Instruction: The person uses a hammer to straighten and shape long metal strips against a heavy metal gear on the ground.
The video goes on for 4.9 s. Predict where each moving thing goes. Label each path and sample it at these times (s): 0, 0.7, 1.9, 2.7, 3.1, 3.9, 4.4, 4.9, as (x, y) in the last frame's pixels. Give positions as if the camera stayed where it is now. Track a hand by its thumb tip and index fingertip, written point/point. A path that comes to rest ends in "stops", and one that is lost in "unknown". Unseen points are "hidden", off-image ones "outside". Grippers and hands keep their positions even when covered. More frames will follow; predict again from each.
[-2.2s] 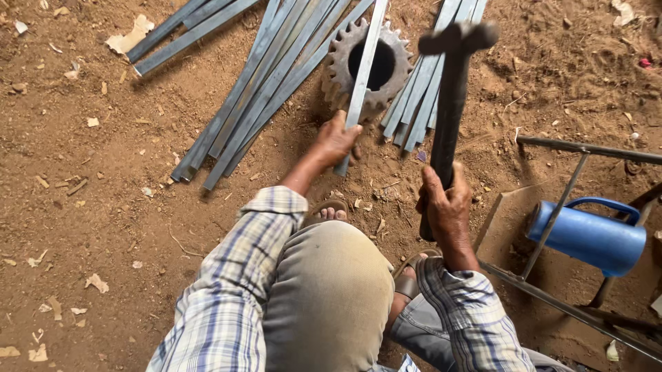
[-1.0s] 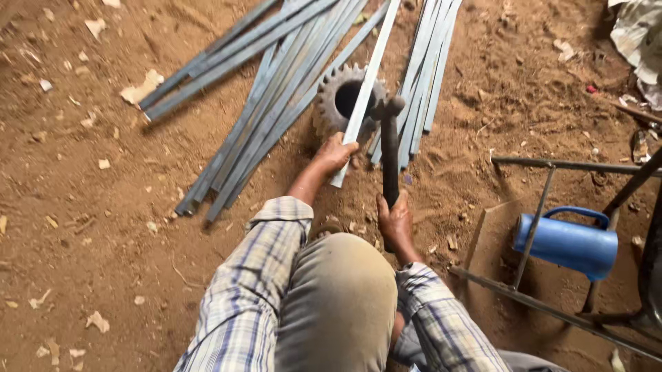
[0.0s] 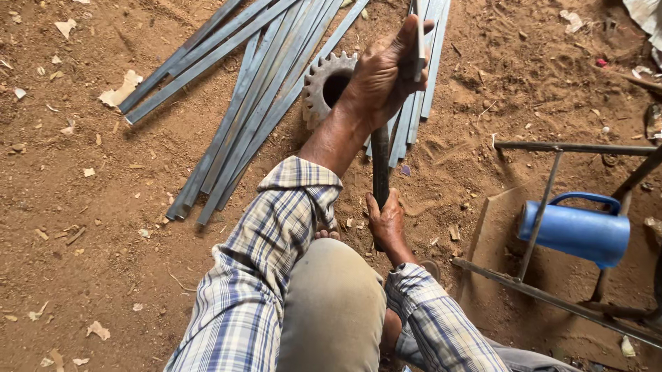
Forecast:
ball-peen hammer: (380, 165) (387, 159) (383, 146) (386, 149) (423, 98) (418, 206) (417, 215) (414, 215)
long flat blue-grey metal strip: (419, 36) (377, 62) (358, 82) (354, 78) (341, 90) (424, 32) stops
left hand: (403, 23)/(435, 24) (371, 68)/(387, 87) (357, 124)/(351, 132) (340, 129)/(342, 135) (308, 181)/(299, 176) (306, 104)/(296, 115) (209, 161)/(201, 152) (217, 159)/(195, 152)
right hand: (369, 195)/(380, 197) (376, 193)/(381, 198) (377, 185)/(386, 188) (378, 184)/(386, 188) (415, 138)/(413, 137) (410, 224)/(404, 236) (411, 229)/(402, 242) (411, 230)/(403, 242)

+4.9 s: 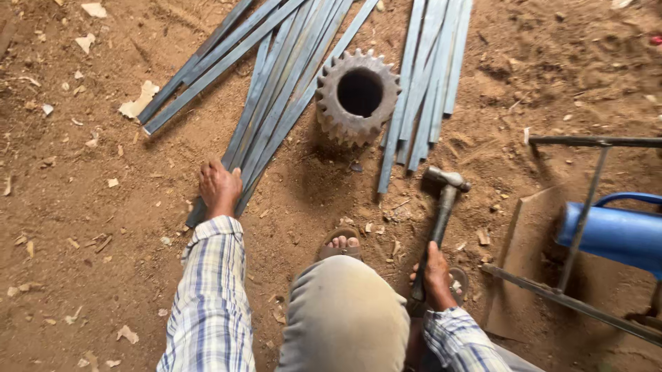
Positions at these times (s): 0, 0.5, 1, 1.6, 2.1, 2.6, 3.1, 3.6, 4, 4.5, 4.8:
ball-peen hammer: (439, 227) (437, 173) (412, 140) (409, 147) (419, 152) (425, 156) (446, 137) (423, 88) (431, 79) (425, 94) (426, 98)
long flat blue-grey metal strip: (234, 56) (237, 54) (272, 33) (346, 39) (447, 6) (470, 17) (380, 51) (387, 71) (389, 70) (392, 68) (387, 75)
left hand: (236, 172)/(214, 165) (211, 112)/(180, 92) (214, 115)/(184, 104) (314, 138)/(322, 132) (420, 16)/(475, 50) (459, 23)/(483, 60) (350, 161)/(354, 175) (344, 169)/(345, 180) (340, 180)/(340, 190) (336, 194)/(339, 201) (332, 202)/(331, 204)
right hand: (434, 243)/(427, 255) (420, 209)/(423, 213) (400, 179)/(406, 184) (398, 180)/(404, 183) (410, 179)/(415, 183) (410, 182)/(414, 185) (429, 194)/(438, 189) (420, 154)/(430, 142) (422, 148)/(438, 136) (435, 148)/(444, 134) (434, 156)/(446, 140)

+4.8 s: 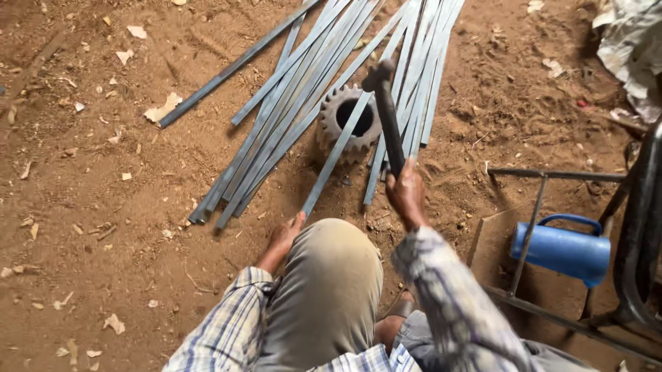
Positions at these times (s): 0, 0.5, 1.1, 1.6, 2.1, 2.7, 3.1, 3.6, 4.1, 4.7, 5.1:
ball-peen hammer: (390, 126) (404, 170) (397, 125) (392, 121) (402, 124) (414, 106) (414, 102) (389, 129) (424, 105) (410, 114) (407, 221)
long flat blue-grey metal strip: (361, 105) (379, 84) (365, 95) (356, 107) (353, 112) (339, 123) (331, 137) (314, 168) (308, 177) (304, 174) (247, 168)
left hand: (303, 210)/(302, 217) (329, 155)/(333, 132) (310, 189)/(310, 205) (297, 176)/(294, 187) (288, 176)/(287, 183) (266, 207)/(262, 210) (260, 236)/(259, 242) (248, 262)/(247, 264) (235, 272)/(236, 279) (232, 271)/(233, 285) (212, 194)/(200, 181)
right hand: (395, 174)/(404, 162) (394, 207)/(412, 199) (390, 169)/(403, 164) (392, 163)/(402, 154) (396, 165)/(414, 154) (404, 160)/(430, 148) (394, 154)/(394, 155) (401, 165)/(408, 156) (414, 154)/(425, 148) (409, 155)/(419, 148) (394, 242)/(404, 235)

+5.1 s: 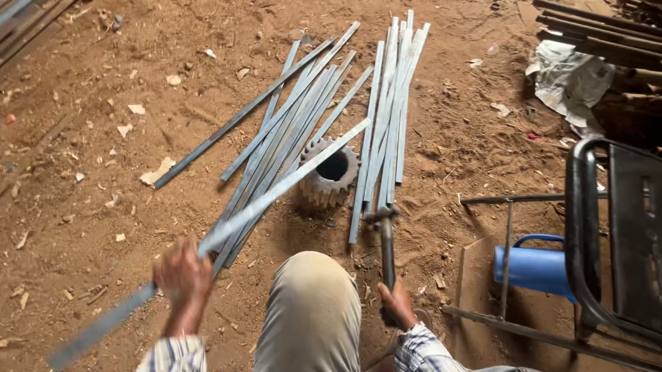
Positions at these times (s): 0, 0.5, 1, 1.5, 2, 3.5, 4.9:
ball-peen hammer: (388, 260) (392, 288) (392, 288) (392, 288) (385, 278) (413, 132) (366, 157)
long flat blue-grey metal strip: (233, 227) (313, 138) (375, 153) (367, 134) (364, 110) (333, 135) (352, 136)
left hand: (201, 254)/(189, 243) (237, 53)/(211, 52) (374, 157)/(352, 153) (348, 152)/(376, 171) (318, 111)/(373, 131) (327, 203)/(331, 212) (331, 212)/(334, 223)
right hand: (381, 284)/(391, 277) (394, 221)/(412, 199) (371, 195)/(372, 197) (374, 143)/(363, 158) (375, 287)/(393, 287) (385, 191)/(405, 184) (369, 201)/(377, 196)

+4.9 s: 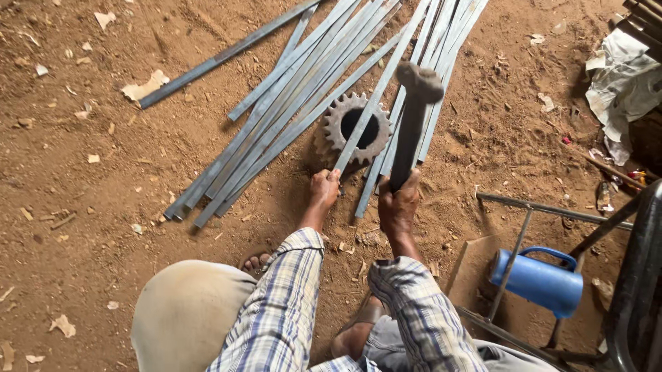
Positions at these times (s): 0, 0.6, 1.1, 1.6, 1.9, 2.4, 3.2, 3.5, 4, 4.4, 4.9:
ball-peen hammer: (410, 134) (394, 203) (392, 193) (389, 190) (390, 187) (418, 128) (413, 148) (452, 155) (394, 182) (393, 192) (412, 179)
long flat blue-grey metal strip: (383, 83) (388, 85) (414, 85) (369, 106) (349, 121) (347, 127) (335, 166) (343, 153) (354, 126) (332, 142) (281, 154)
left hand: (337, 169)/(336, 181) (350, 187)/(347, 193) (410, 102)/(401, 103) (353, 171)/(350, 169) (295, 217)/(298, 210) (285, 208)/(274, 205) (246, 268)/(241, 261) (240, 270)/(236, 272) (284, 216)/(267, 204) (312, 164)/(307, 163) (272, 156)/(273, 170)
right hand: (390, 178)/(400, 174) (379, 227)/(394, 214) (378, 221)/(388, 209) (378, 218)/(387, 207) (379, 214)/(388, 209) (394, 160)/(407, 159) (395, 183)/(407, 177) (413, 178)/(424, 176) (383, 201)/(393, 196) (385, 212)/(392, 211) (402, 207)/(408, 206)

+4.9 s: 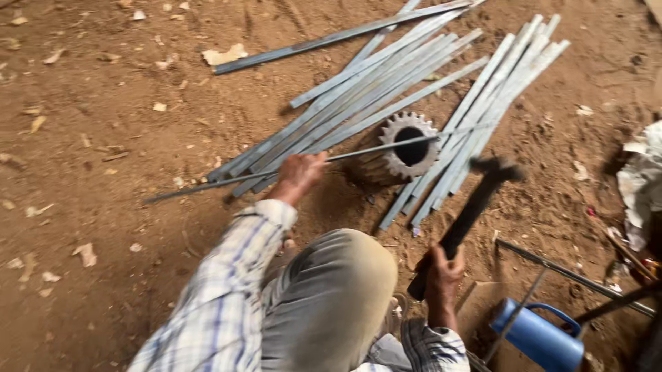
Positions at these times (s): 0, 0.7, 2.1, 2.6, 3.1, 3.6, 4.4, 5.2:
ball-peen hammer: (462, 222) (531, 176) (518, 159) (488, 153) (456, 171) (417, 248) (393, 277) (393, 277)
long flat blue-grey metal strip: (331, 159) (315, 187) (263, 210) (261, 206) (257, 201) (254, 196) (463, 140) (533, 150)
left hand: (323, 159)/(318, 171) (289, 202)/(291, 196) (255, 220)/(245, 206) (258, 214)/(244, 212) (255, 206)/(242, 206) (256, 206)/(238, 201) (536, 58)/(529, 40) (475, 141)/(496, 185)
right hand: (435, 246)/(440, 247) (476, 202)/(476, 210) (474, 200)/(479, 199) (451, 196)/(466, 196) (442, 199)/(453, 201) (404, 259)/(394, 275) (418, 244)/(424, 245) (421, 226)/(430, 228)

